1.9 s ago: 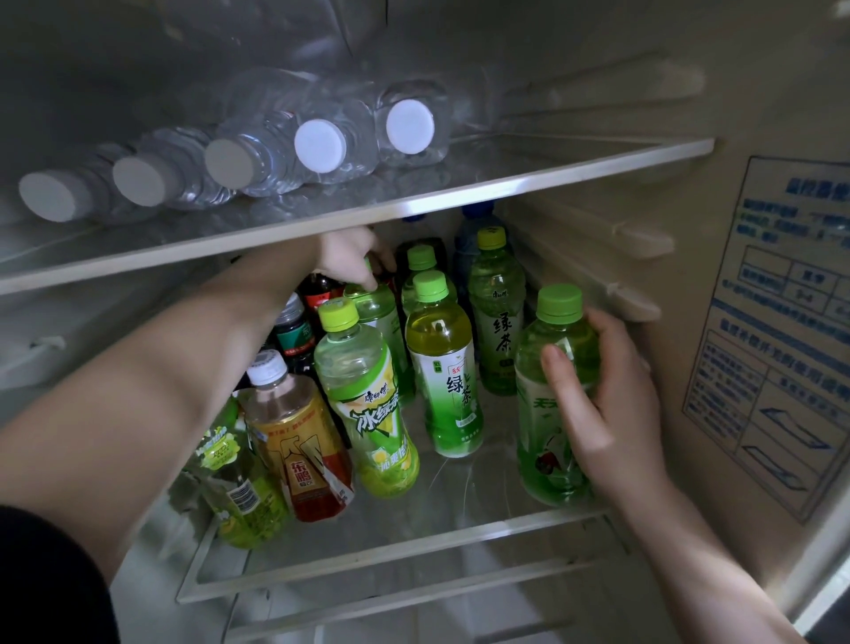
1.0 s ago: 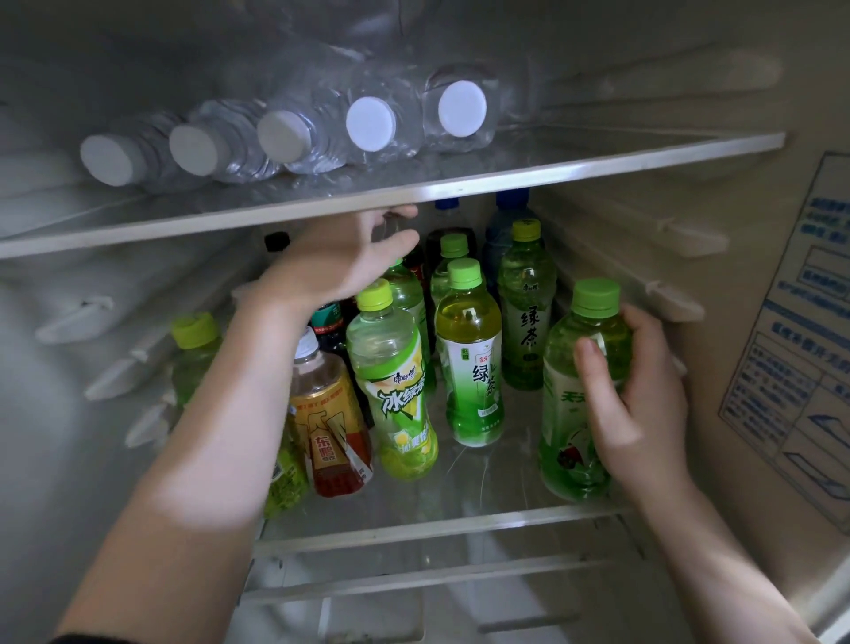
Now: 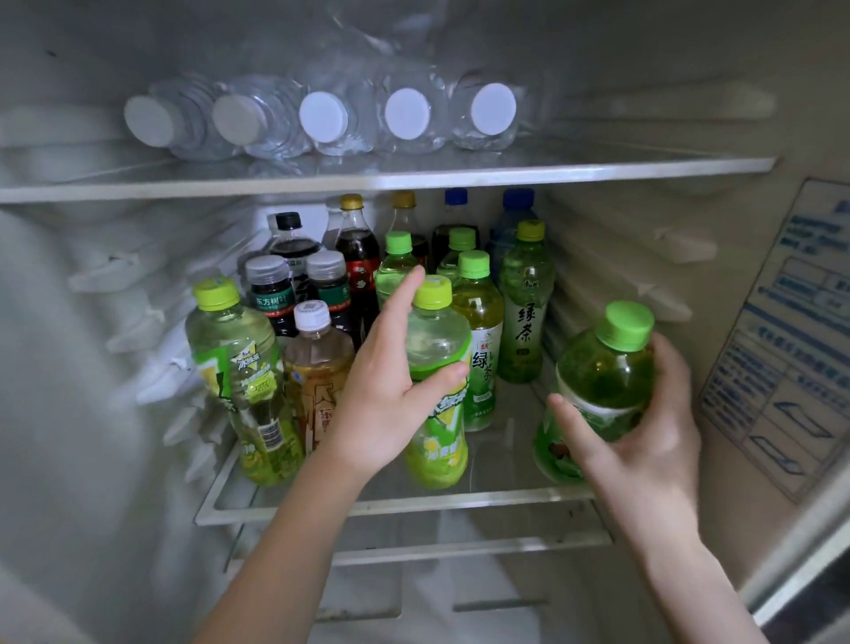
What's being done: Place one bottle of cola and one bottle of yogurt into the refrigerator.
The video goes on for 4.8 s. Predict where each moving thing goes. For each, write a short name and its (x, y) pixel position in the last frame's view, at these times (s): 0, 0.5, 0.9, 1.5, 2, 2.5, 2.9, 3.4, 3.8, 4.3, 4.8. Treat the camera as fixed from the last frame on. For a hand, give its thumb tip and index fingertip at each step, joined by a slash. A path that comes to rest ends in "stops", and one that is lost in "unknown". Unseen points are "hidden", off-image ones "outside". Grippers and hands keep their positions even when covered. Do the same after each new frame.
green tea bottle with green cap: (595, 392) (642, 423) (639, 416) (659, 437) (665, 439) (666, 437) (645, 418) (577, 373) (519, 360) stops
iced green tea bottle with lime cap: (436, 382) (511, 369) (501, 375) (552, 341) (547, 328) (538, 303) stops
amber-green tea bottle with white and green label: (479, 339) (479, 339) (479, 339) (479, 339) (479, 339) (479, 339) (472, 338) (441, 358) (423, 350) stops
gold and red energy drink bottle with white cap: (319, 378) (319, 378) (319, 378) (319, 378) (319, 378) (319, 378) (319, 378) (319, 378) (319, 378) (305, 383) (334, 420)
left hand: (464, 362)/(425, 267) (548, 370)/(505, 272) (512, 447)/(469, 368) (550, 399)/(524, 353) (543, 380)/(518, 346) (529, 396)/(517, 357) (497, 397)/(442, 355) (457, 422)/(417, 370) (279, 426)/(221, 403) (261, 414)/(240, 384) (253, 418)/(237, 385)
right hand: (551, 401)/(629, 333) (583, 433)/(682, 363) (581, 422)/(675, 348) (590, 448)/(693, 371) (604, 451)/(704, 370) (602, 450)/(702, 369) (593, 427)/(670, 341) (539, 373)/(604, 296) (533, 359)/(607, 305) (271, 366)/(308, 282) (317, 397)/(360, 312)

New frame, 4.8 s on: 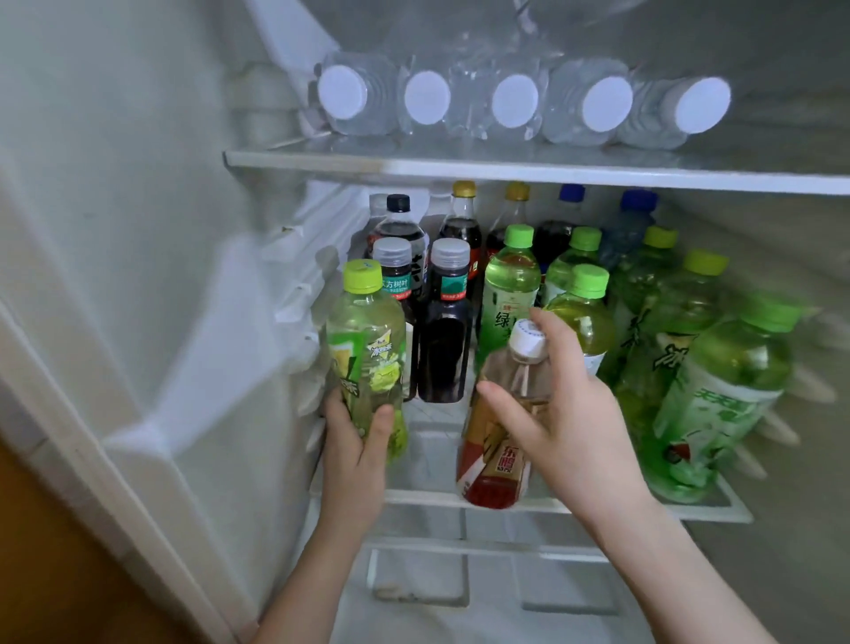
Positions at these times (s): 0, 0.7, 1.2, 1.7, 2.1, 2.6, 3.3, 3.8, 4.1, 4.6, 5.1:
amber-green tea bottle with white and green label: (582, 325) (582, 325) (582, 325) (582, 325) (582, 325) (582, 325) (572, 349) (558, 327) (465, 342) (448, 310) (446, 305)
iced green tea bottle with lime cap: (368, 361) (371, 363) (381, 361) (382, 361) (386, 360) (380, 359) stops
gold and red energy drink bottle with white cap: (506, 417) (611, 437) (633, 423) (624, 428) stops
dark tea bottle with pagoda label: (445, 325) (445, 325) (445, 325) (445, 325) (454, 324) (494, 378) (505, 384) stops
left hand: (387, 401)/(361, 366) (387, 413)/(369, 379) (395, 413)/(376, 374) (396, 408)/(377, 369) (396, 410)/(372, 369) (396, 410)/(374, 371) (393, 411)/(371, 371) (391, 413)/(373, 374) (390, 413)/(369, 373) stops
right hand: (476, 391)/(520, 309) (586, 394)/(644, 336) (609, 366)/(679, 323) (538, 290)/(548, 255) (437, 255)/(449, 222) (479, 301)/(480, 257) (585, 240)/(580, 219) (526, 272)/(576, 279) (462, 262)/(514, 266) (431, 241)/(476, 241) (423, 226)/(473, 246)

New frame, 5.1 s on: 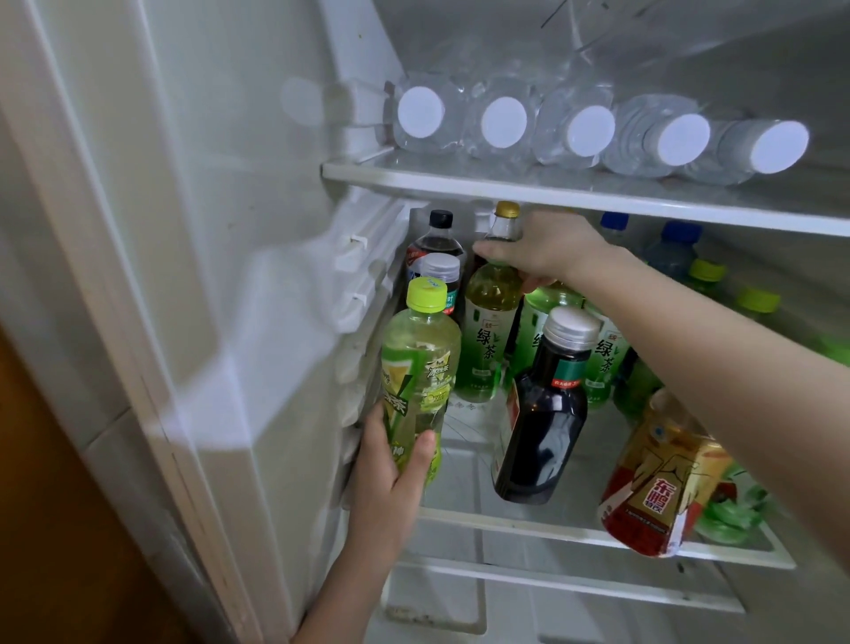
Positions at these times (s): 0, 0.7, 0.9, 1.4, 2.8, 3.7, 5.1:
green tea bottle with green cap: (737, 502) (737, 502) (737, 502) (737, 502) (827, 462) outside outside
amber-green tea bottle with white and green label: (487, 325) (505, 319) stops
iced green tea bottle with lime cap: (420, 378) (425, 385) (424, 384) (424, 387) (483, 375) (484, 378) (630, 362)
dark tea bottle with pagoda label: (545, 409) (545, 409) (545, 409) (545, 409) (545, 409) (578, 444) (677, 507)
left hand: (429, 429)/(405, 385) (433, 437)/(408, 392) (431, 436)/(410, 392) (433, 440)/(411, 400) (494, 427)/(471, 390) (482, 442)/(467, 394) (617, 428)/(594, 394)
right hand: (469, 244)/(518, 267) (699, 459)/(752, 412) (722, 496)/(768, 461) (789, 412)/outside (781, 421)/outside (592, 399)/(620, 349) (751, 456)/(787, 411)

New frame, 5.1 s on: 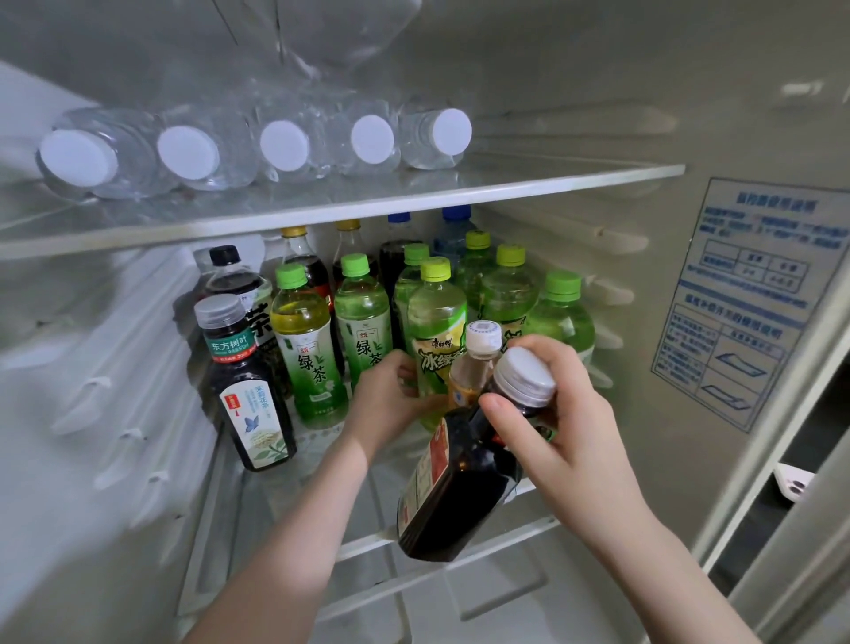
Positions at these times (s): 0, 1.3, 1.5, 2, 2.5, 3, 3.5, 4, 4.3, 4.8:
amber-green tea bottle with white and green label: (307, 348) (307, 348) (307, 348) (307, 348) (307, 348) (310, 356) (317, 347) (319, 345) (291, 331) (291, 331)
gold and red energy drink bottle with white cap: (474, 369) (474, 369) (474, 369) (481, 411) (480, 411) (477, 406) (474, 405) (477, 402) (477, 402) (471, 398)
dark tea bottle with pagoda label: (467, 462) (394, 439) (355, 411) (365, 385) (389, 372) stops
dark tea bottle with flower label: (247, 388) (247, 388) (247, 388) (247, 388) (247, 388) (247, 388) (247, 388) (247, 388) (256, 371) (270, 414)
left hand: (449, 399)/(423, 376) (403, 491)/(380, 419) (353, 463)/(339, 406) (396, 435)/(340, 391) (403, 416)/(354, 355) (320, 317)/(300, 242) (305, 339)/(317, 255) (323, 330)/(305, 240) (267, 338)/(207, 299) (301, 404)/(256, 364)
right hand: (485, 400)/(502, 352) (348, 391)/(373, 311) (408, 362)/(417, 320) (455, 443)/(522, 372) (451, 446)/(514, 375) (447, 445)/(504, 370) (445, 448)/(501, 373) (448, 444)/(505, 371) (447, 446)/(505, 371) (441, 433)/(501, 361)

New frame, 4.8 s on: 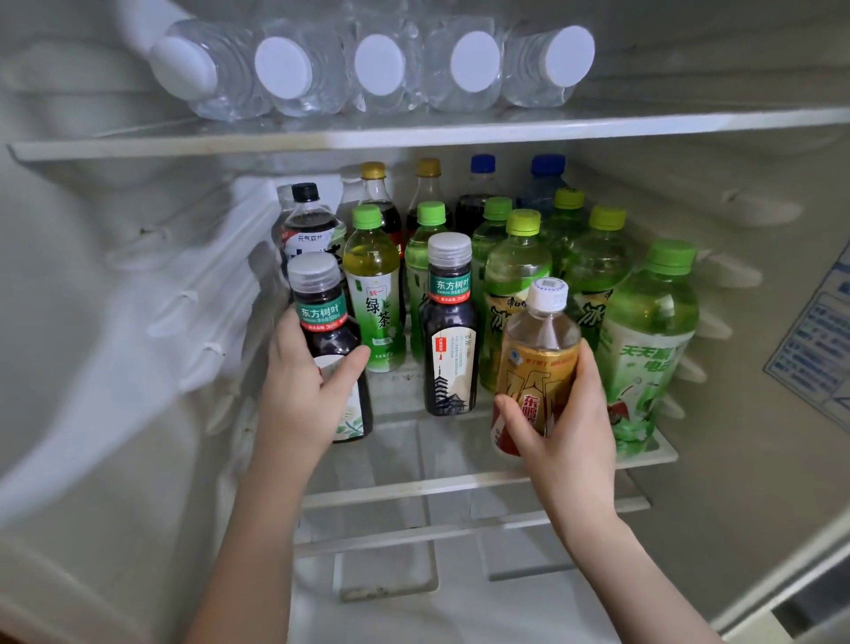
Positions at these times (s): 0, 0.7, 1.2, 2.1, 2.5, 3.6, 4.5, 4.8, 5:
green tea bottle with green cap: (643, 348) (643, 353) (629, 395) (294, 384) (285, 347) (301, 293) stops
gold and red energy drink bottle with white cap: (535, 369) (508, 397) stops
dark tea bottle with flower label: (331, 352) (394, 357) (381, 355) stops
left hand: (361, 347)/(322, 303) (428, 361)/(382, 312) (469, 395)/(440, 328) (359, 442)/(284, 359) (324, 375)/(259, 334) (332, 342)/(285, 307) (332, 340)/(269, 306) (346, 342)/(319, 306) (423, 403)/(355, 330)
right hand: (496, 400)/(573, 335) (621, 319)/(692, 277) (669, 346)/(645, 286) (472, 279)/(442, 280) (525, 291)/(510, 278) (522, 311)/(503, 305) (522, 314)/(503, 313) stops

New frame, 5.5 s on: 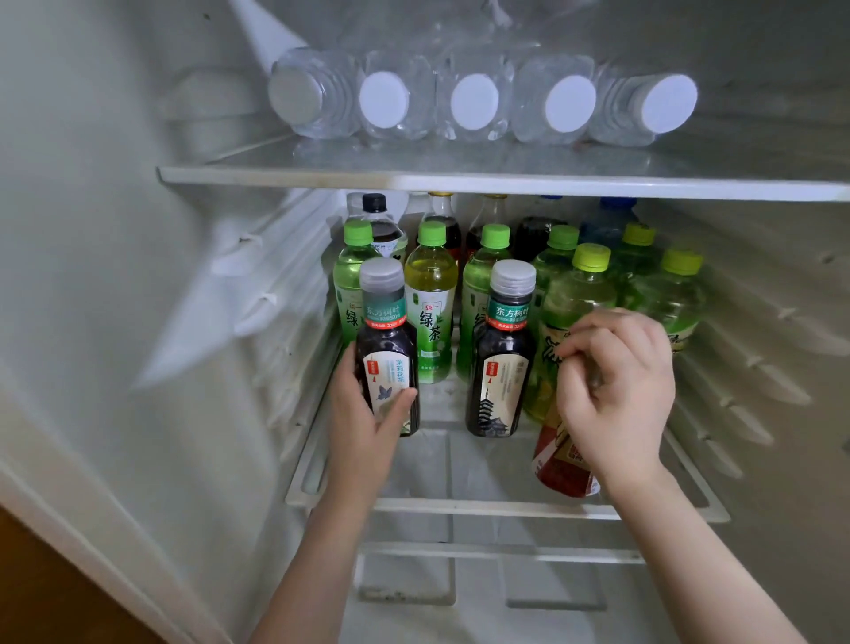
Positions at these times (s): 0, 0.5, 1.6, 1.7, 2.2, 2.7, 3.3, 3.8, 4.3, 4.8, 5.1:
amber-green tea bottle with white and green label: (432, 303) (432, 303) (445, 291) (444, 292) (455, 287) stops
gold and red energy drink bottle with white cap: (567, 445) (567, 445) (589, 410) (589, 409) (587, 410) (589, 410) (592, 411) (595, 412) (596, 413) (562, 412) (398, 407)
dark tea bottle with flower label: (386, 352) (413, 343) (414, 343) (414, 343) (416, 342) (426, 342) stops
left hand: (412, 385)/(374, 337) (437, 380)/(390, 334) (442, 251)/(443, 221) (440, 250)/(443, 221) (443, 371)/(409, 319) (444, 374)/(399, 333) (491, 397)/(461, 348) (487, 397)/(459, 350) (556, 447)/(529, 396) (591, 480)/(517, 399) (433, 454)/(374, 397)
right hand: (583, 354)/(567, 350) (560, 315)/(572, 284) (556, 417)/(630, 360) (556, 418)/(630, 361) (556, 417)/(632, 359) (557, 419)/(631, 360) (561, 423)/(633, 360) (564, 425)/(635, 359) (646, 416)/(641, 372) (630, 437)/(611, 447) (604, 462)/(599, 451)

